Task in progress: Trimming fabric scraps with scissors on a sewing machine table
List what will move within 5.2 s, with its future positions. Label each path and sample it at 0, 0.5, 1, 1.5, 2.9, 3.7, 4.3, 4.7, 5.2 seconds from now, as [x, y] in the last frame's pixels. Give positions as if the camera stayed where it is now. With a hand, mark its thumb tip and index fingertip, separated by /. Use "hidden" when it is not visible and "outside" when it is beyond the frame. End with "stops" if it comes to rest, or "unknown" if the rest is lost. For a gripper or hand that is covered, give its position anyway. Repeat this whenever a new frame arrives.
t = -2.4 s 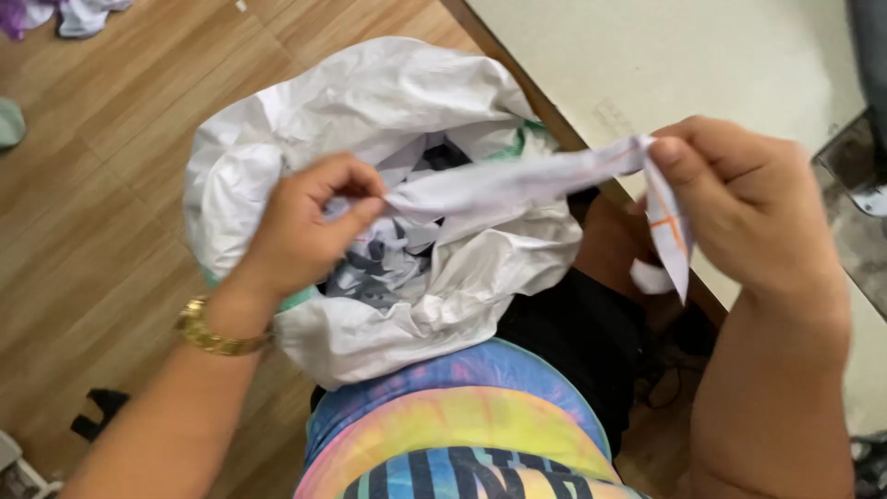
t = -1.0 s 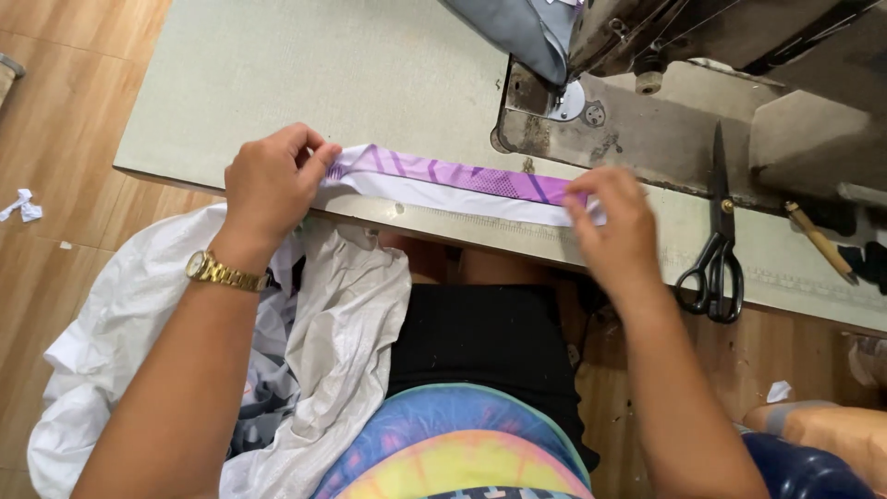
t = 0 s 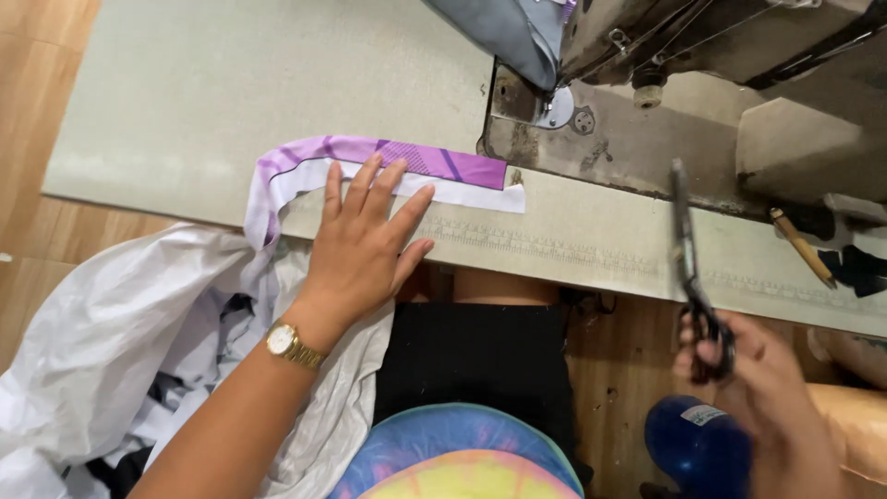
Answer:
purple and white fabric strip: [367, 164] [379, 162] [374, 161] [372, 160] [355, 161] [354, 160] [347, 161] [346, 164] [339, 166]
black tailor scissors: [692, 284] [568, 299] [549, 274] [548, 283] [518, 300] [519, 282] [554, 283] [533, 311] [484, 280]
small purple and white fabric scrap: hidden hidden hidden hidden hidden [482, 180] [524, 182] [448, 185] [448, 185]
right hand: [699, 352]/[686, 326] [621, 376]/[583, 380] [590, 348]/[564, 345] [572, 353]/[584, 358] [558, 363]/[537, 374] [541, 342]/[543, 350] [568, 342]/[574, 358] [572, 376]/[543, 380] [509, 343]/[501, 354]

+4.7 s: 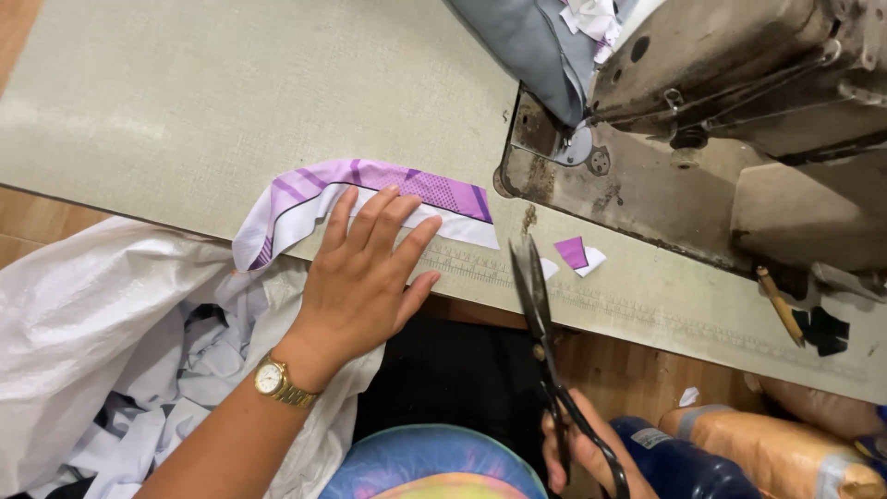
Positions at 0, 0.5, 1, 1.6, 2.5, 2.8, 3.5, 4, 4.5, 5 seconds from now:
purple and white fabric strip: [358, 182] [350, 183] [356, 184] [366, 192] [347, 216] [362, 212] [361, 213] [341, 224] [339, 227] [365, 227]
black tailor scissors: [547, 365] [505, 331] [509, 323] [574, 346] [502, 347] [517, 361] [502, 335] [502, 331] [512, 351] hidden
small purple and white fabric scrap: [546, 268] [546, 268] [546, 268] [608, 268] hidden hidden hidden hidden hidden hidden
left hand: [437, 272]/[438, 221] [434, 272]/[436, 225] [438, 271]/[437, 229] [435, 273]/[451, 235] [411, 302]/[429, 247] [411, 304]/[437, 241] [408, 309]/[444, 254] [398, 312]/[437, 265] [416, 316]/[444, 259] [278, 284]/[241, 262]
right hand: [578, 434]/[539, 427] [517, 394]/[501, 399] [517, 379]/[520, 391] [578, 401]/[568, 409] [528, 421]/[517, 420] [548, 433]/[520, 427] [510, 396]/[517, 408] [504, 376]/[521, 390] [517, 404]/[531, 415] unknown

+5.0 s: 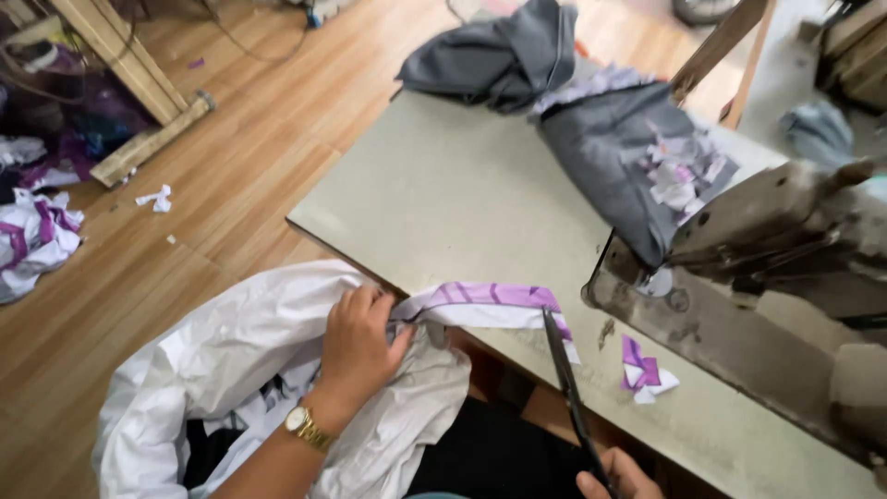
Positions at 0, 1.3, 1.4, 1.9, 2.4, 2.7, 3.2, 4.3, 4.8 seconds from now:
purple and white fabric strip: [478, 302] [447, 255] [458, 264] [458, 231] [461, 245] [459, 245] [454, 251] stops
black tailor scissors: hidden [530, 416] [533, 413] [633, 460] [587, 482] outside [570, 433] [572, 407] [593, 449]
dotted purple and white fabric scrap: hidden [580, 342] [580, 342] [638, 359] stops
left hand: [409, 325]/[392, 303] [430, 214]/[423, 195] [444, 242]/[447, 217] [533, 332]/[542, 285] [535, 357]/[536, 306] [534, 357]/[537, 304] [527, 362]/[536, 313] stops

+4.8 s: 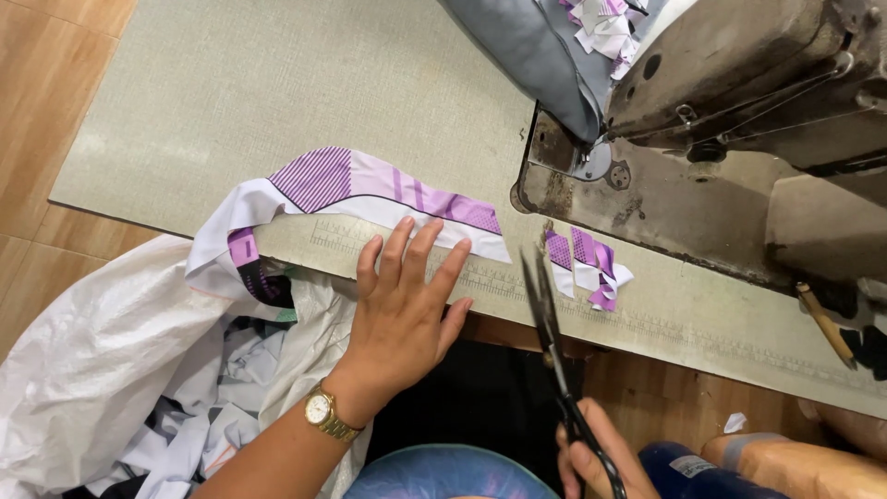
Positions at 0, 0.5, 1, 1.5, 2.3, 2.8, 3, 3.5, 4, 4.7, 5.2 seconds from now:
black tailor scissors: [556, 367] [528, 347] [526, 337] [536, 330] [515, 349] [508, 323] [510, 333] [506, 317] [578, 347] [510, 356] [503, 324]
left hand: [468, 299]/[467, 245] [470, 296]/[474, 245] [470, 293]/[473, 243] [468, 295]/[470, 241] [471, 296]/[452, 233] [471, 293]/[453, 231] [469, 294]/[453, 233] [469, 298]/[454, 242] [452, 291]/[425, 230] stops
right hand: [572, 444]/[560, 445] [543, 410]/[534, 419] [537, 403]/[542, 415] [537, 387]/[549, 404] [534, 415]/[517, 417] [507, 384]/[511, 394] [513, 396]/[526, 406] [505, 373]/[518, 387] [574, 407]/[582, 422] [529, 423]/[520, 435] [514, 387]/[505, 397]

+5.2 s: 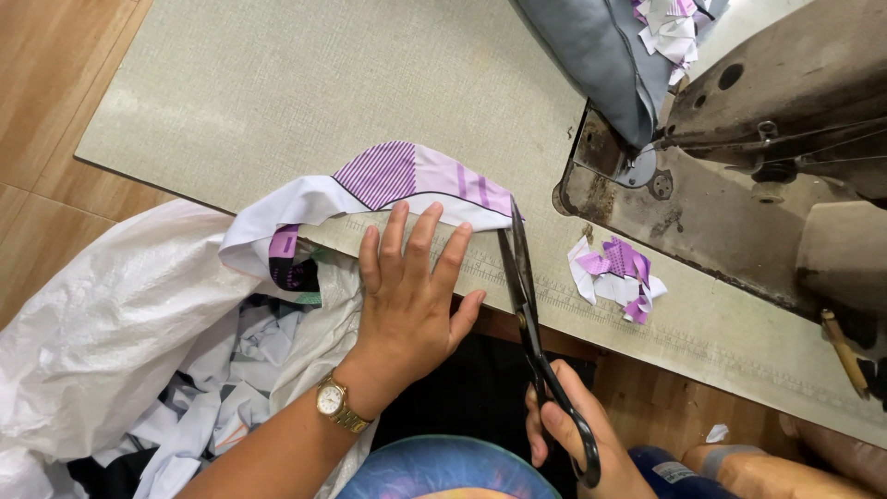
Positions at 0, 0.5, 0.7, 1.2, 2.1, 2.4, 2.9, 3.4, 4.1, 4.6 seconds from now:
purple and white fabric strip: [366, 180] [366, 180] [366, 179] [367, 182] [374, 197] [368, 202] [369, 200] stops
black tailor scissors: [532, 334] [527, 311] [526, 311] [562, 326] [526, 354] [522, 354] [557, 351] [570, 357] [529, 352] [522, 323]
right hand: [542, 402]/[527, 408] [525, 375]/[542, 386] [525, 373]/[544, 385] [553, 375]/[562, 394] [546, 422]/[525, 427] [541, 421]/[522, 415] [581, 416]/[554, 419] [592, 419]/[560, 404] [556, 422]/[521, 408] [526, 386]/[533, 397]

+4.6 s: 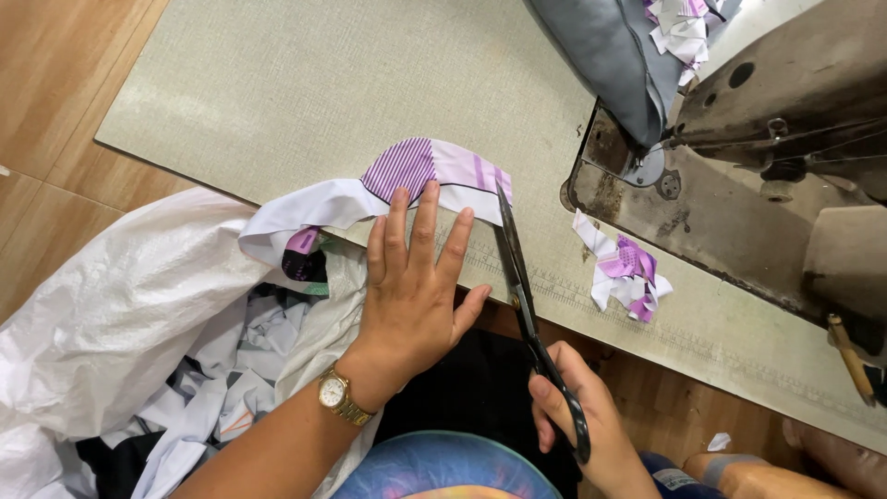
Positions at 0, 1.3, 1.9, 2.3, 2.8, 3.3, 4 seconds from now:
purple and white fabric strip: [378, 182] [375, 187] [378, 187] [379, 186] [376, 189] [383, 196] [394, 201]
black tailor scissors: [527, 316] [566, 340] [518, 334] [514, 306] [514, 288] [540, 299] [526, 355]
striped lilac and white fabric scrap: hidden hidden hidden hidden [498, 184] [536, 206] [553, 219]
left hand: [489, 287]/[469, 212] [486, 286]/[458, 206] [485, 285]/[465, 211] [487, 282]/[466, 208] [488, 285]/[466, 211] [486, 288]/[470, 216] [474, 289]/[450, 214]
right hand: [530, 378]/[537, 390] [575, 395]/[563, 413] [539, 399]/[517, 394] [515, 370]/[530, 383] [513, 347]/[522, 358] [535, 353]/[550, 371] [552, 421]/[529, 425]

